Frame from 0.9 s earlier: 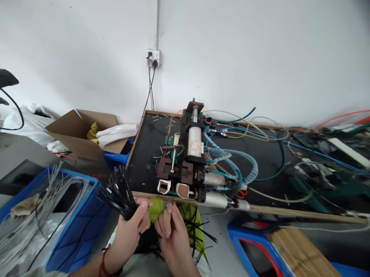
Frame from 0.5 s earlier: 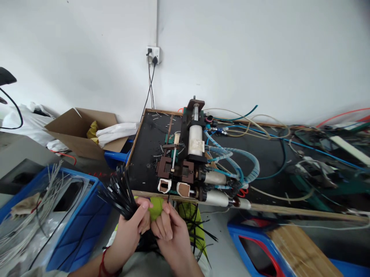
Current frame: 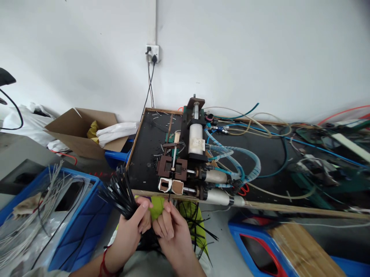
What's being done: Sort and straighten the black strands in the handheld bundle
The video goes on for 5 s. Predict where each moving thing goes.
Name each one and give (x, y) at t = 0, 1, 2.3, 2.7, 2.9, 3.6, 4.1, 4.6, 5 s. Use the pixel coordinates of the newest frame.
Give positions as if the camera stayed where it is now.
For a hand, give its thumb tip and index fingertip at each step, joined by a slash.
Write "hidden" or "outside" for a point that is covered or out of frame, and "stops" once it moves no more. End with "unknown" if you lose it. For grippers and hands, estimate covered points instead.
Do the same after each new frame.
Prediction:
bundle of black cables: (126, 203) (141, 229) (125, 205) (125, 206) (126, 206) (125, 205) (128, 210) (150, 234) (142, 225)
single black cable: (169, 199) (207, 236) hidden hidden hidden hidden hidden hidden hidden
single black cable: hidden hidden (180, 203) (170, 200) (170, 200) (169, 200) (171, 209) (213, 244) hidden
left hand: (148, 199)/(149, 208) (159, 229)/(172, 249) (144, 200)/(153, 194) (147, 202)/(152, 211) (147, 202)/(152, 212) (141, 202)/(152, 210) (142, 207)/(155, 212) (165, 244)/(179, 267) (161, 230)/(172, 246)
right hand: (170, 201)/(167, 212) (208, 243)/(206, 252) (180, 210)/(173, 224) (170, 206)/(167, 217) (170, 206)/(166, 216) (168, 205)/(166, 215) (170, 217)/(163, 221) (215, 250)/(216, 266) (183, 231)/(174, 231)

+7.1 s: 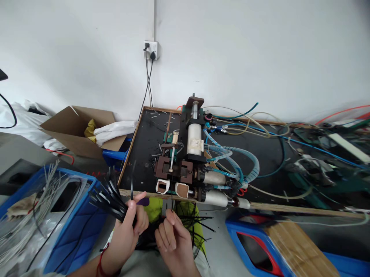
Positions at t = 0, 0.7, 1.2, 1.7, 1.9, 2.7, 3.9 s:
bundle of black cables: (117, 205) (118, 207) (113, 214) (134, 237) (144, 239) (124, 215) (122, 209)
single black cable: (172, 205) (171, 206) (171, 213) hidden hidden hidden hidden
single black cable: (132, 189) (135, 190) (131, 198) (161, 224) (178, 238) (157, 232) (172, 206)
left hand: (133, 200)/(145, 193) (136, 201)/(147, 200) (133, 208)/(145, 211) (156, 242)/(168, 248) (166, 253)/(166, 271) (155, 216)/(156, 205) (142, 203)/(149, 208)
right hand: (172, 214)/(171, 226) (171, 214)/(173, 226) (172, 221)/(166, 237) (201, 249)/(194, 242) (171, 245)/(161, 245) (159, 240)/(155, 255) (174, 208)/(171, 218)

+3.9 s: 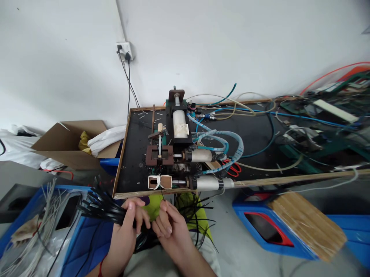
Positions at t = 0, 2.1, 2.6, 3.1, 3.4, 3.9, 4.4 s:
bundle of black cables: (113, 212) hidden (144, 242) (142, 236) (141, 233) (125, 224) (125, 216)
single black cable: (164, 199) outside hidden hidden hidden hidden hidden
single black cable: hidden hidden hidden hidden hidden (181, 211) (150, 206)
right hand: (166, 200)/(164, 210) outside outside/(151, 244) (148, 259)/(146, 258) (167, 251)/(160, 225) (174, 219)/(171, 218) (151, 212)/(147, 223)

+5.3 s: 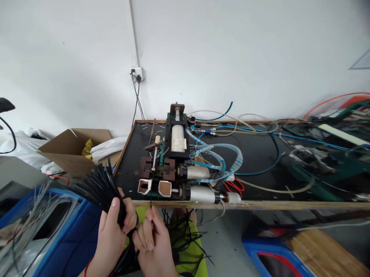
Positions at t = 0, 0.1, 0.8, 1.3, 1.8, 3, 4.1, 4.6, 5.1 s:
bundle of black cables: (110, 199) (111, 198) (110, 202) (104, 212) (110, 228) (100, 204) (97, 217) (117, 231) (109, 216)
single black cable: (151, 202) (151, 200) (153, 202) (153, 210) hidden hidden hidden hidden hidden
single black cable: hidden hidden hidden hidden (138, 217) (154, 204) (164, 217) hidden hidden
single black cable: hidden hidden hidden hidden hidden hidden (126, 208) (142, 231) (142, 231)
left hand: (120, 195)/(125, 195) (122, 195)/(126, 195) (129, 198)/(128, 215) (121, 206)/(122, 227) (132, 224)/(132, 241) (109, 200)/(121, 194) (124, 210)/(121, 218) (139, 233)/(141, 231) (130, 206)/(136, 215)
right hand: (155, 207)/(148, 219) (155, 205)/(149, 218) (156, 206)/(151, 218) (156, 217)/(146, 234) unknown

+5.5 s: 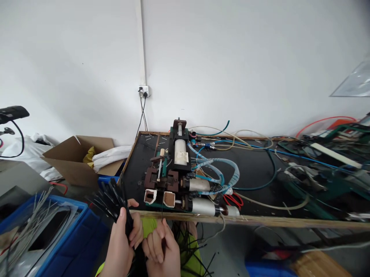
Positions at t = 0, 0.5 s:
left hand: (126, 204)/(137, 206) (134, 206)/(137, 206)
right hand: (165, 221)/(159, 237) (163, 214)/(161, 227)

